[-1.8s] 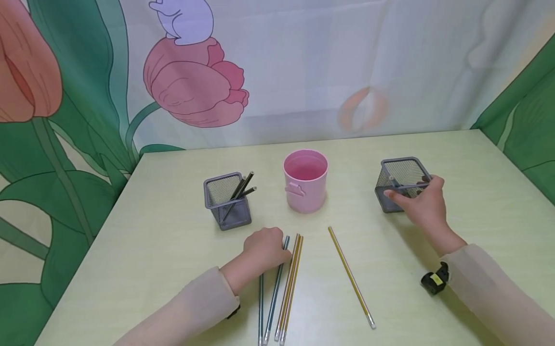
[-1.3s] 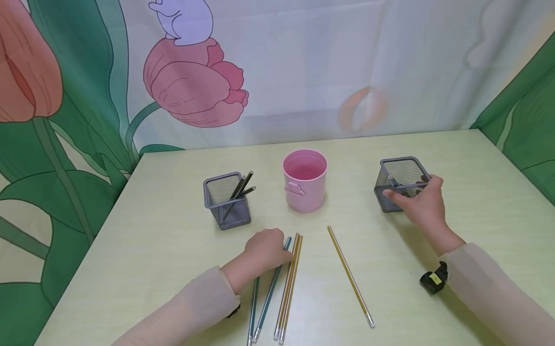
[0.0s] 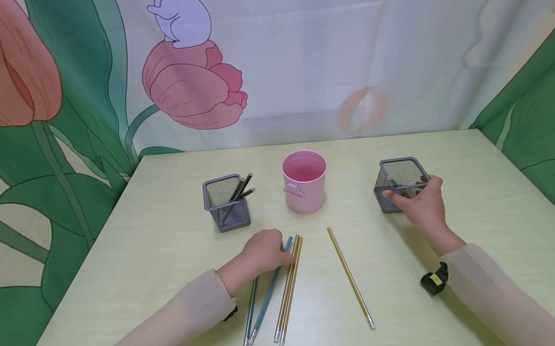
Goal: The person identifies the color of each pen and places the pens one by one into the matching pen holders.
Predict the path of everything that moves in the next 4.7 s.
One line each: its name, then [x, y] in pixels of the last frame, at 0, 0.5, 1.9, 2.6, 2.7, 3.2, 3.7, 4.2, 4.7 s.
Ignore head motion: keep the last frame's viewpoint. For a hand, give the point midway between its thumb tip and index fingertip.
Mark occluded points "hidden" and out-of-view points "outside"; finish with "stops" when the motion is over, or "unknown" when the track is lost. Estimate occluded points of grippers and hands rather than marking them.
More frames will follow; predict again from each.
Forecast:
blue pencil: [271, 289] [274, 283] [295, 258] [308, 237] [310, 235] [317, 223] [320, 217] [326, 209] [325, 204]
left hand: [277, 248] [277, 243] [293, 220] [302, 206] [305, 204] [309, 194] [312, 189] [314, 184] [314, 180]

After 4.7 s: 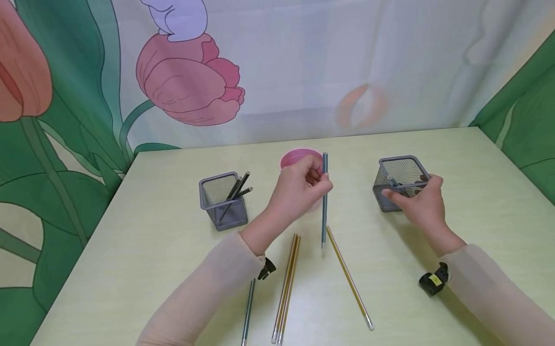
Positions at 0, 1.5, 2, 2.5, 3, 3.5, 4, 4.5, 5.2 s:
blue pencil: [324, 204] [338, 182] [343, 174] [350, 163] [358, 154] [369, 140] [380, 139] [390, 152] [397, 158]
left hand: [313, 179] [325, 163] [332, 157] [337, 148] [342, 140] [348, 129] [359, 129] [371, 139] [380, 144]

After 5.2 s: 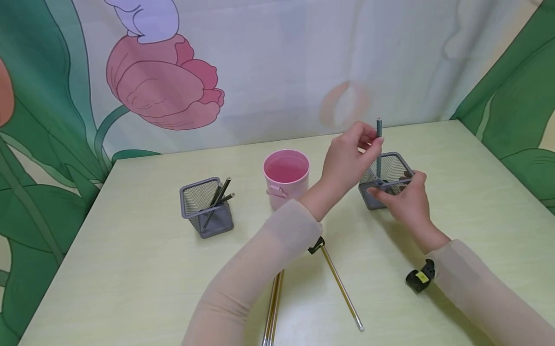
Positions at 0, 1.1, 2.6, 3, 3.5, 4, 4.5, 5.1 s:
left hand: [361, 143] [352, 143] [341, 157] [339, 164] [333, 171] [334, 183] [325, 187] [315, 197]

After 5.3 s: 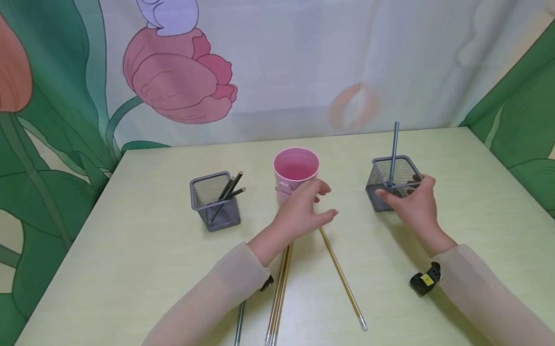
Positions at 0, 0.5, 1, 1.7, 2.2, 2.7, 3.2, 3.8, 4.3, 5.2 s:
blue pencil: [241, 309] [241, 309] [241, 309] [241, 309] [241, 309] [241, 309] [241, 309] [241, 309] [241, 309] [217, 304]
left hand: [320, 199] [310, 203] [298, 206] [286, 209] [272, 216] [259, 224] [248, 230] [235, 236] [231, 249] [230, 255]

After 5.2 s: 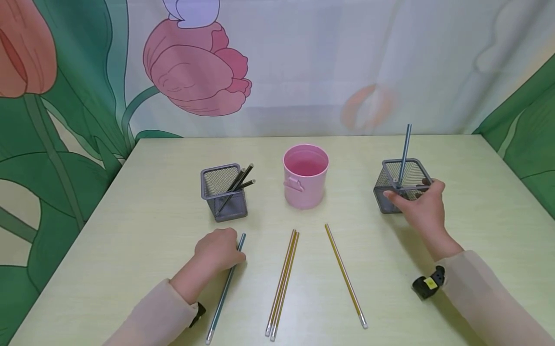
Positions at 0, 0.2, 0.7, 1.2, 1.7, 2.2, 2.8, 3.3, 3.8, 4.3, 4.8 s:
blue pencil: [226, 287] [225, 288] [223, 288] [225, 283] [235, 273] [251, 259] [265, 250] [281, 239] [303, 213] [331, 186] [352, 162]
left hand: [235, 247] [236, 247] [237, 249] [237, 243] [241, 239] [254, 229] [265, 223] [279, 213] [299, 193] [321, 172] [336, 151]

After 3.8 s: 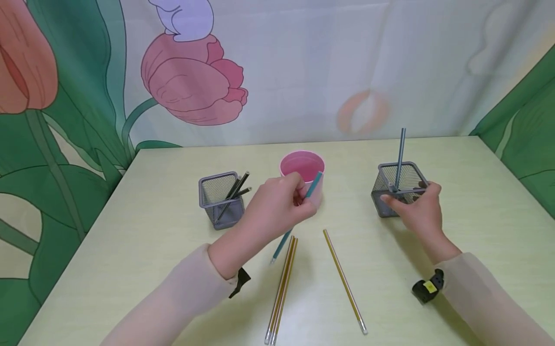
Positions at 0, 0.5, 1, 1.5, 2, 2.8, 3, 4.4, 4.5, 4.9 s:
blue pencil: [296, 219] [321, 192] [343, 167] [362, 145] [377, 141] [389, 151] [392, 155] [399, 160] stops
left hand: [295, 198] [316, 177] [330, 156] [345, 137] [357, 130] [369, 139] [372, 142] [368, 146] [366, 147] [352, 149]

